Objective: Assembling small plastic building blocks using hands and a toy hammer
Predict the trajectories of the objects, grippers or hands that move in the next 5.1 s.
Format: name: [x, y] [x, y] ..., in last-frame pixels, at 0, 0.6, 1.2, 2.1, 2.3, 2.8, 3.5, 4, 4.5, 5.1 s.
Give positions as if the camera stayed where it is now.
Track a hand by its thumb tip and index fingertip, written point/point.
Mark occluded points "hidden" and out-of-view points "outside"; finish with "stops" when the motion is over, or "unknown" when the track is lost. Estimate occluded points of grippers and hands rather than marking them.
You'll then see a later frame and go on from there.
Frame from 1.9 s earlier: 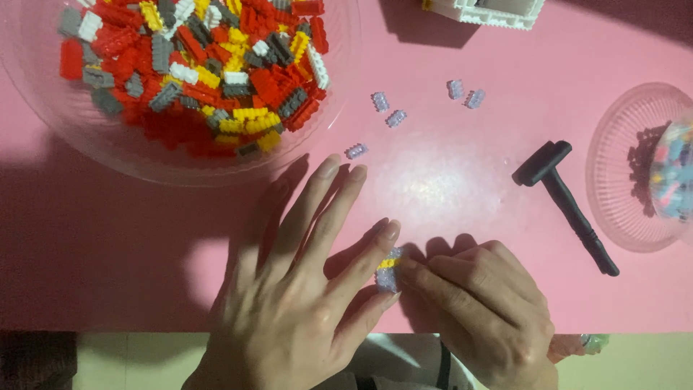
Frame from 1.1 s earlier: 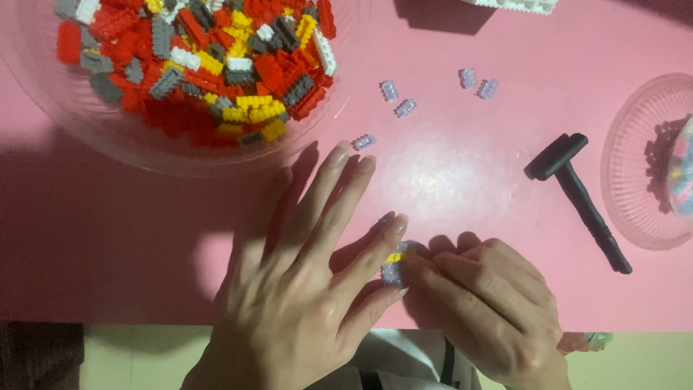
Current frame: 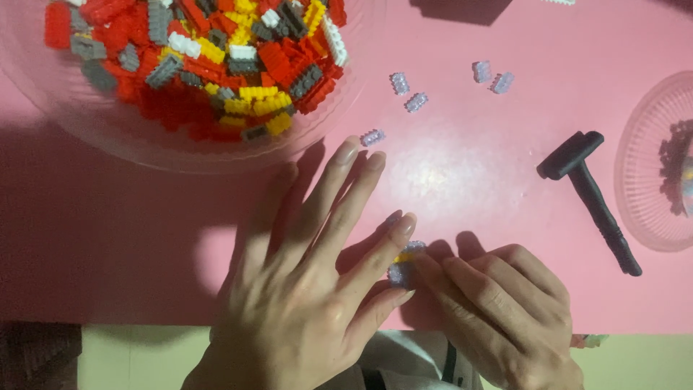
lavender and yellow block assembly: [404, 263] [398, 262] [433, 178] [433, 178] [433, 178] [433, 178] [433, 178] [434, 178] [440, 184] [436, 190]
small square lavender block: hidden hidden [437, 280] hidden hidden hidden hidden hidden hidden [522, 118]
small translucent lavender block: [502, 82] [502, 82] [502, 82] [502, 82] hidden hidden hidden [479, 153] [491, 158] [473, 175]
left hand: [420, 287]/[417, 205] [434, 292]/[398, 226] [411, 296]/[420, 229] [457, 248]/[431, 185] [481, 217]/[449, 135] [491, 176]/[496, 91] [483, 190]/[478, 91] [477, 205]/[446, 126] [474, 197]/[464, 121] [463, 205]/[461, 112]
right hand: [399, 289]/[414, 263] [448, 264]/[451, 274] [457, 300]/[467, 282] [548, 181]/[546, 153] [527, 104]/[525, 56] [561, 114]/[548, 102] [521, 165]/[496, 152] [519, 163]/[504, 123] [515, 168]/[505, 146] [486, 179]/[493, 167]

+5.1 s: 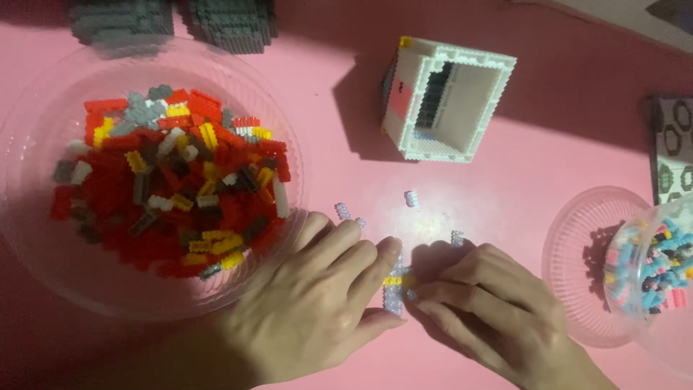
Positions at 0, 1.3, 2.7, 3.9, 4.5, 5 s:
right hand: [416, 305]/[422, 294] [396, 318]/[413, 288] [396, 311]/[412, 288] [398, 296]/[415, 284] [399, 314]/[408, 286] [407, 306]/[414, 280]

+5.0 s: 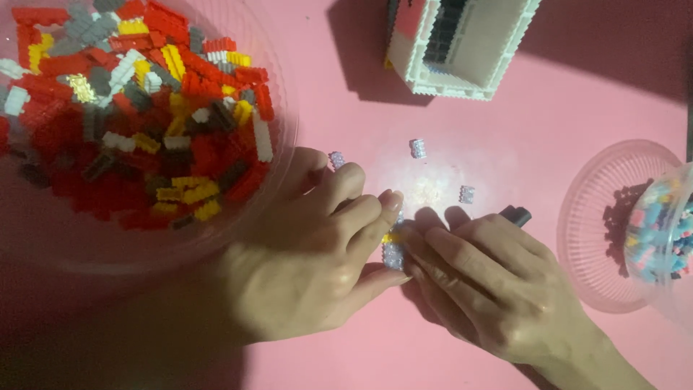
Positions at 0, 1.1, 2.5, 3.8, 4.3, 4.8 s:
black toy hammer: [516, 218] [516, 218] [516, 218] [516, 218] [525, 274] [456, 306]
left hand: [412, 277]/[396, 196] [405, 277]/[389, 194] [402, 284]/[388, 191] [396, 291]/[379, 207] stops
right hand: [408, 273]/[416, 246] [408, 243]/[412, 240] [388, 284]/[409, 242] [534, 293]/[559, 284] [534, 317]/[544, 331] [484, 339]/[495, 353]

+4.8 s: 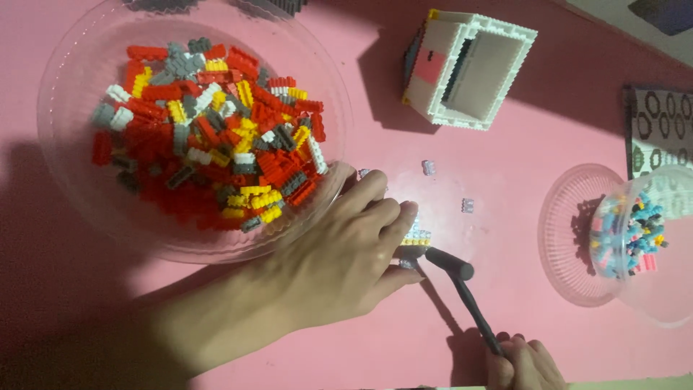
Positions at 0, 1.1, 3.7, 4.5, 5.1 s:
black toy hammer: [468, 298] [471, 293] [549, 279] [533, 236] [533, 236]
lavender and yellow block assembly: [413, 244] [417, 240] [420, 247] [423, 298] [410, 282]
left hand: [424, 279]/[405, 211] [426, 278]/[403, 217] [426, 288]/[397, 224] [416, 284]/[402, 275] [407, 316]/[404, 264]
right hand: [488, 332]/[499, 344] [479, 327]/[491, 337] [547, 336]/[534, 361] [445, 178]/[435, 150] [449, 307]/[444, 302]

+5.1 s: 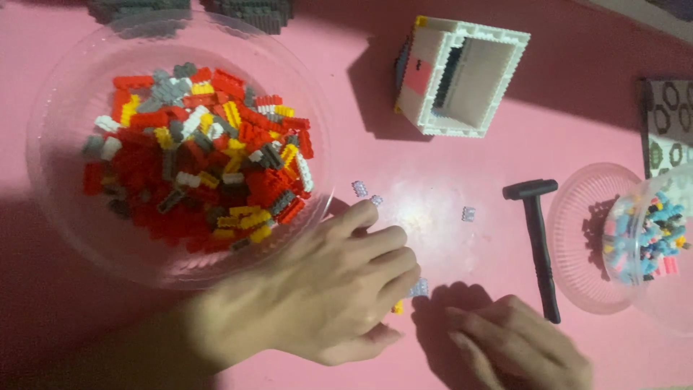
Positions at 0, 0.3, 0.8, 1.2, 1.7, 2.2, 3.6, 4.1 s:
lavender and yellow block assembly: [407, 296] [405, 294] [400, 292] [408, 292] [416, 281] [415, 282] [409, 278] [406, 281]
small translucent lavender block: hidden hidden [429, 340] [431, 337] [432, 332] [424, 317] hidden hidden
left hand: [405, 331]/[401, 277] [397, 308]/[396, 271] [395, 323]/[393, 272] [405, 307]/[402, 263] [418, 290]/[385, 265] [418, 279]/[384, 266] [415, 268]/[376, 262] [403, 258]/[372, 266]
right hand: [447, 323]/[442, 318] [445, 338]/[444, 345] [414, 342]/[431, 341] [421, 341]/[423, 319] [417, 320]/[423, 329] [411, 315]/[421, 317] [418, 285]/[412, 286] [412, 289]/[410, 290]

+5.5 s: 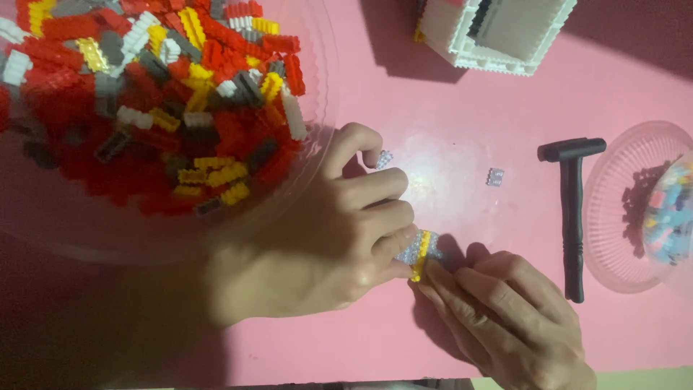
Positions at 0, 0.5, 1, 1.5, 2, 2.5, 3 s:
left hand: [427, 258]/[390, 226] [427, 255]/[393, 229] [434, 257]/[387, 229] [431, 251]/[383, 233] [430, 243]/[381, 236] [415, 230]/[372, 240] [426, 250]/[379, 238]

